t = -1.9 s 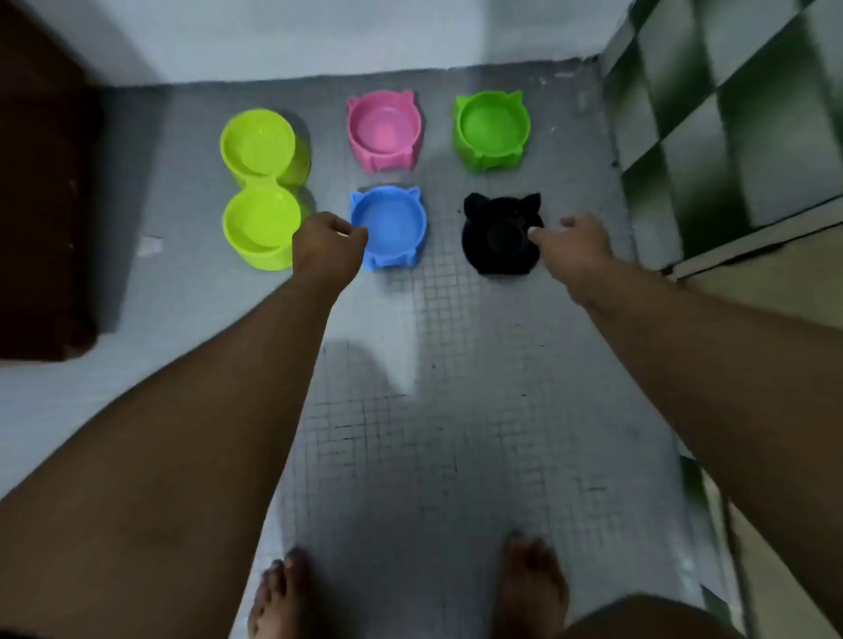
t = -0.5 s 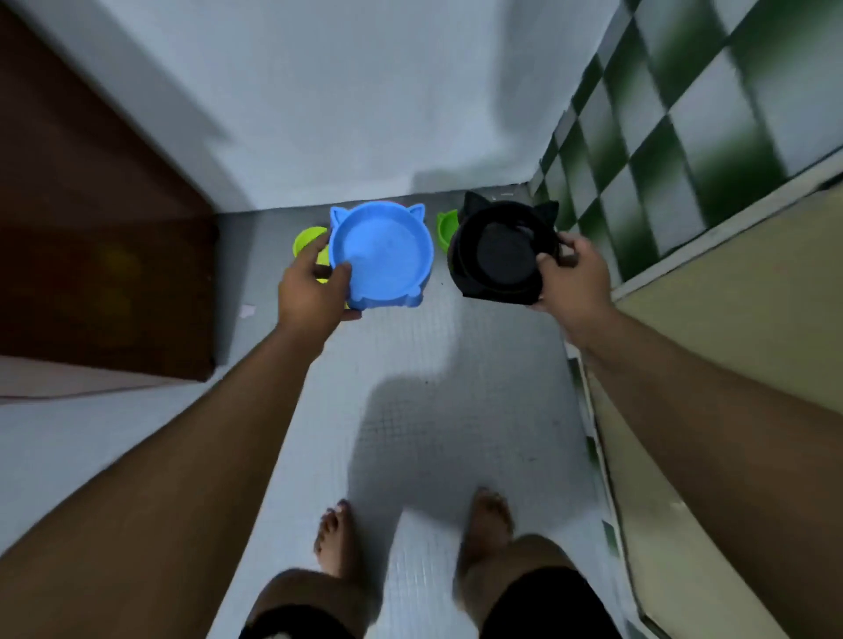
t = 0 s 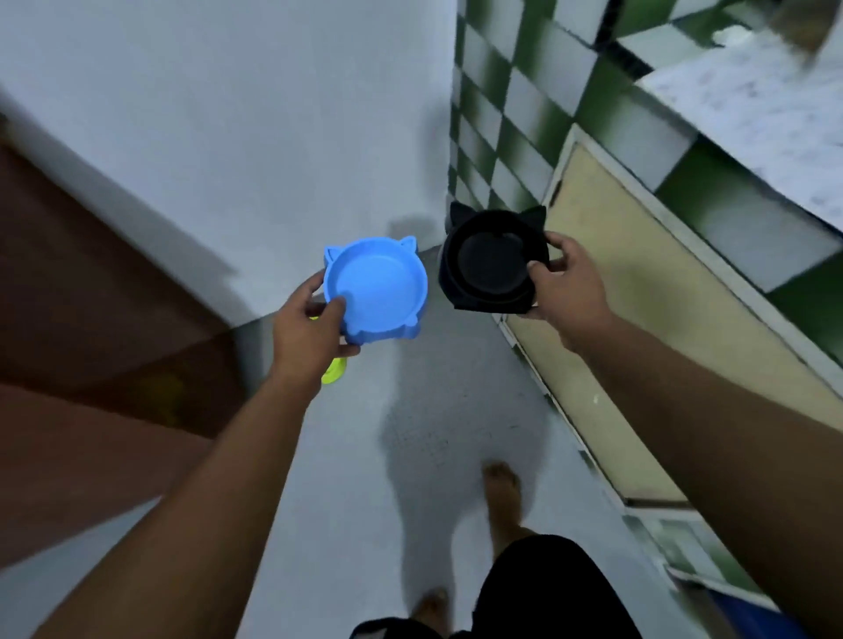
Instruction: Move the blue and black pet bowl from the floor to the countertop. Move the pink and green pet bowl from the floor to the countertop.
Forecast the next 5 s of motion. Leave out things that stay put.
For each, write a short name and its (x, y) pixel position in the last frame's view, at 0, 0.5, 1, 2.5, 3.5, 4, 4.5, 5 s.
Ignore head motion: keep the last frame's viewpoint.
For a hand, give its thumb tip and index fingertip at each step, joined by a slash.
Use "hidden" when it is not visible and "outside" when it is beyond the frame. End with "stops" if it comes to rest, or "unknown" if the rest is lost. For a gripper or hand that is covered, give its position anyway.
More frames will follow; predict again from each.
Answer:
blue cat-ear pet bowl: (377, 287) (717, 442) outside outside outside outside outside hidden
black cat-ear pet bowl: (494, 260) outside hidden hidden outside hidden hidden hidden
left hand: (344, 301)/(332, 273) (664, 447)/(673, 387) outside outside outside outside outside (646, 586)/(591, 544)
right hand: (537, 262)/(542, 234) outside unknown

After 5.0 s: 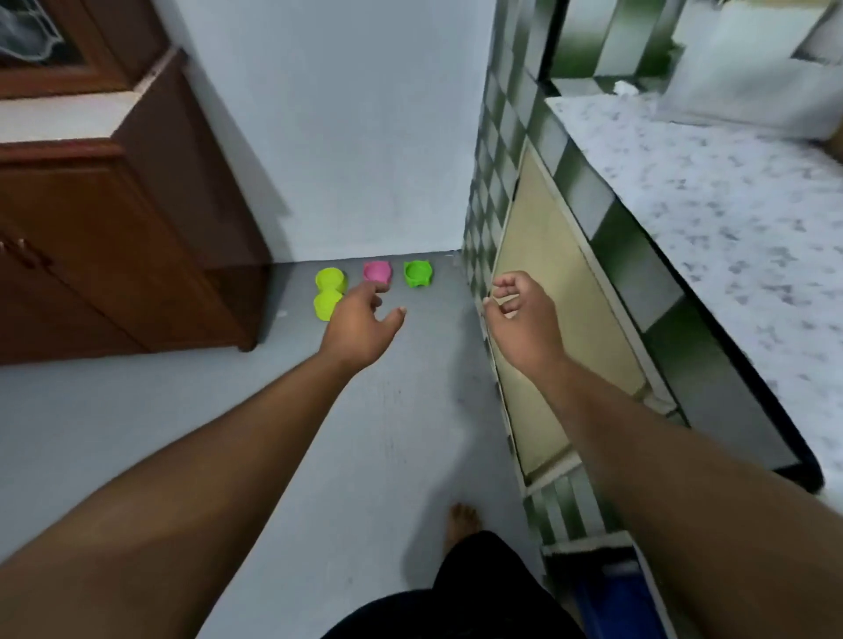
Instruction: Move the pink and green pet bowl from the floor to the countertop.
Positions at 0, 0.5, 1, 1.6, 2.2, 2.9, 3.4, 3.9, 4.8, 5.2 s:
pink cat-ear pet bowl: (377, 273) (377, 273) (377, 273) (377, 270) (378, 273) (368, 226) (350, 162) (376, 192) (552, 415) outside
green cat-ear pet bowl: (418, 273) (418, 273) (418, 273) (418, 273) (417, 273) (409, 220) (411, 154) (447, 183) (689, 524) outside
left hand: (403, 312)/(387, 293) (373, 223)/(358, 216) (369, 228)/(360, 228) (376, 271)/(364, 272) (368, 276)/(363, 278) (357, 228)/(352, 226) (329, 164)/(329, 160) (351, 198)/(351, 194) (517, 378)/(527, 355) outside
right hand: (489, 301)/(494, 288) (444, 207)/(451, 199) (422, 210)/(432, 211) (424, 269)/(436, 269) (435, 271)/(436, 274) (425, 225)/(426, 218) (434, 166)/(439, 160) (475, 200)/(482, 192) (750, 576)/(785, 564) outside

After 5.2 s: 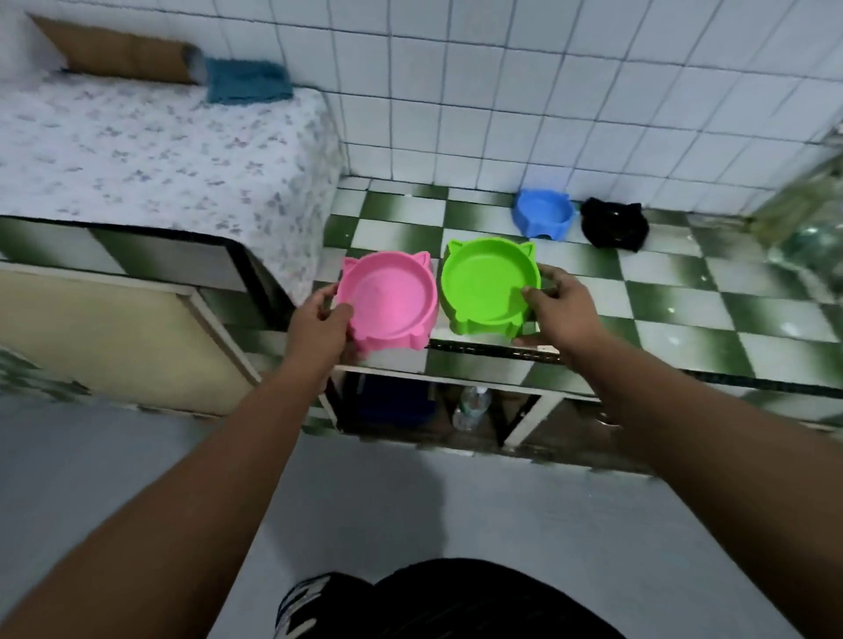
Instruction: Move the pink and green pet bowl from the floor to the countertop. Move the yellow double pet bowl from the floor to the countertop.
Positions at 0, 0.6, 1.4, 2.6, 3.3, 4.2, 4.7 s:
pink cat-ear pet bowl: (387, 299) (539, 266) (557, 260) (552, 266) stops
green cat-ear pet bowl: (490, 285) (636, 279) stops
left hand: (348, 308)/(344, 289) (511, 263)/(504, 258) (532, 264)/(526, 264) (332, 342)/(320, 343) outside outside outside
right hand: (524, 289)/(530, 270) (668, 289)/(673, 281) (668, 283)/(671, 281) (393, 320)/(402, 300) outside outside outside

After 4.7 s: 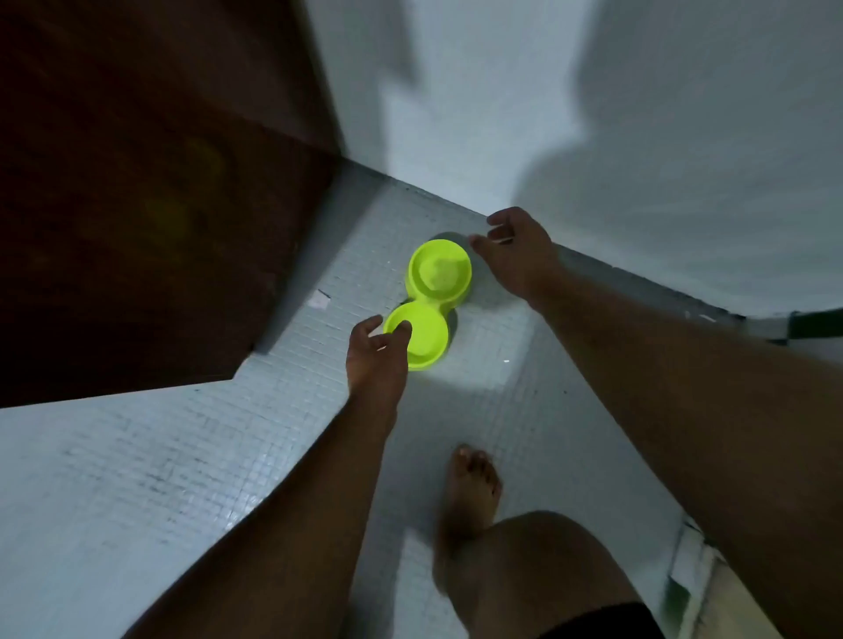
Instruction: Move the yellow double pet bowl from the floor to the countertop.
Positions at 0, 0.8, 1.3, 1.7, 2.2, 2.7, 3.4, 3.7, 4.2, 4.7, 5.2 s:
yellow double pet bowl: (429, 303) (427, 293) (434, 255) hidden hidden hidden hidden hidden hidden hidden hidden
left hand: (407, 324)/(386, 320) (391, 326)/(379, 322) (342, 289)/(250, 205) unknown
right hand: (467, 236)/(485, 227) (442, 252)/(457, 238) (525, 259)/(604, 193) unknown

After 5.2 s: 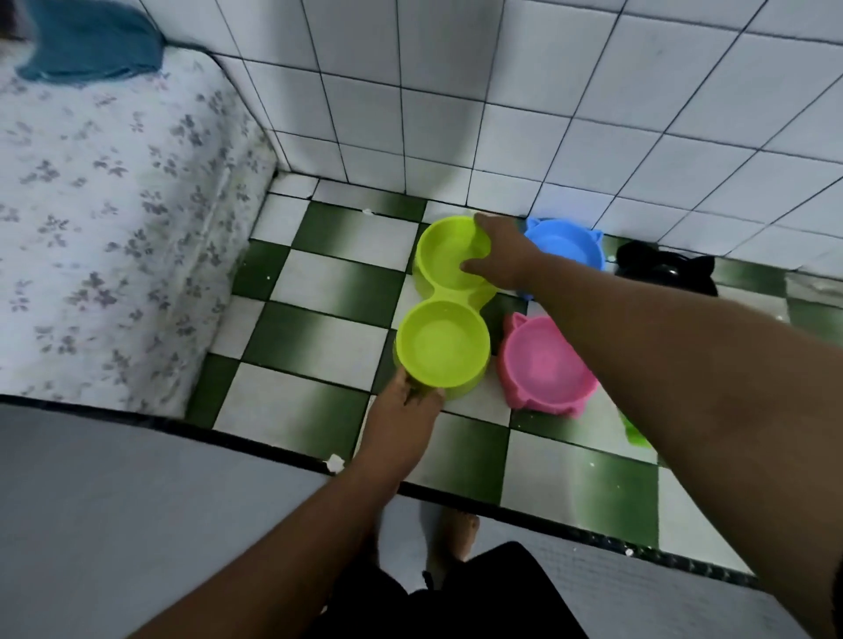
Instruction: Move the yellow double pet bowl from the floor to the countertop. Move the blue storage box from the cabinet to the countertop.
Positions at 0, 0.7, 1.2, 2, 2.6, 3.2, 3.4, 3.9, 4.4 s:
blue storage box with handle: (359, 432) (359, 432) (359, 432) (359, 432) (364, 418) (351, 459) (333, 499) (256, 602) outside
left hand: (444, 391)/(435, 356) (411, 409)/(384, 373) (264, 578)/(280, 520) (339, 467)/(330, 436) (351, 436)/(329, 393) (338, 491)/(312, 438) (315, 538)/(293, 478) outside/(185, 582) outside
right hand: (463, 263)/(482, 215) (425, 317)/(449, 273) (307, 582)/(330, 541) (364, 470)/(390, 444) (365, 442)/(405, 410) (354, 500)/(406, 446) (335, 546)/(405, 486) outside/(355, 586) outside/(329, 609)

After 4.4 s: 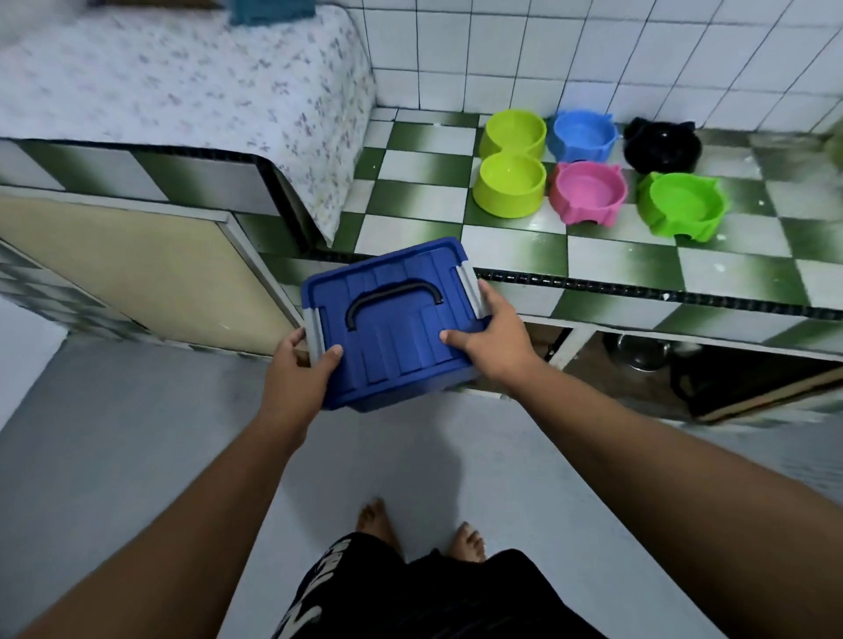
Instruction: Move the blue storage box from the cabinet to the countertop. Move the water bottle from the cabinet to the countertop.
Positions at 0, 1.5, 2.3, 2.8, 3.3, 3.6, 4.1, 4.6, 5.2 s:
blue storage box with handle: (393, 321) (412, 156) stops
clear water bottle with green label: (497, 345) (497, 345) (497, 345) (497, 345) (497, 345) (502, 344) (504, 351) (527, 363) (644, 354)
left hand: (338, 344)/(311, 327) (410, 179)/(403, 186) (436, 204)/(427, 212) (493, 361)/(485, 364) (498, 361)/(485, 347) (505, 368)/(505, 346) (500, 377)/(509, 355) (523, 396)/(527, 372) (619, 404)/(635, 370)
right hand: (440, 337)/(479, 285) (419, 124)/(426, 88) (444, 159)/(454, 140) (518, 363)/(517, 361) (503, 327)/(526, 323) (498, 334)/(506, 322) (504, 342)/(511, 334) (528, 353)/(539, 345) (668, 327)/(678, 321)

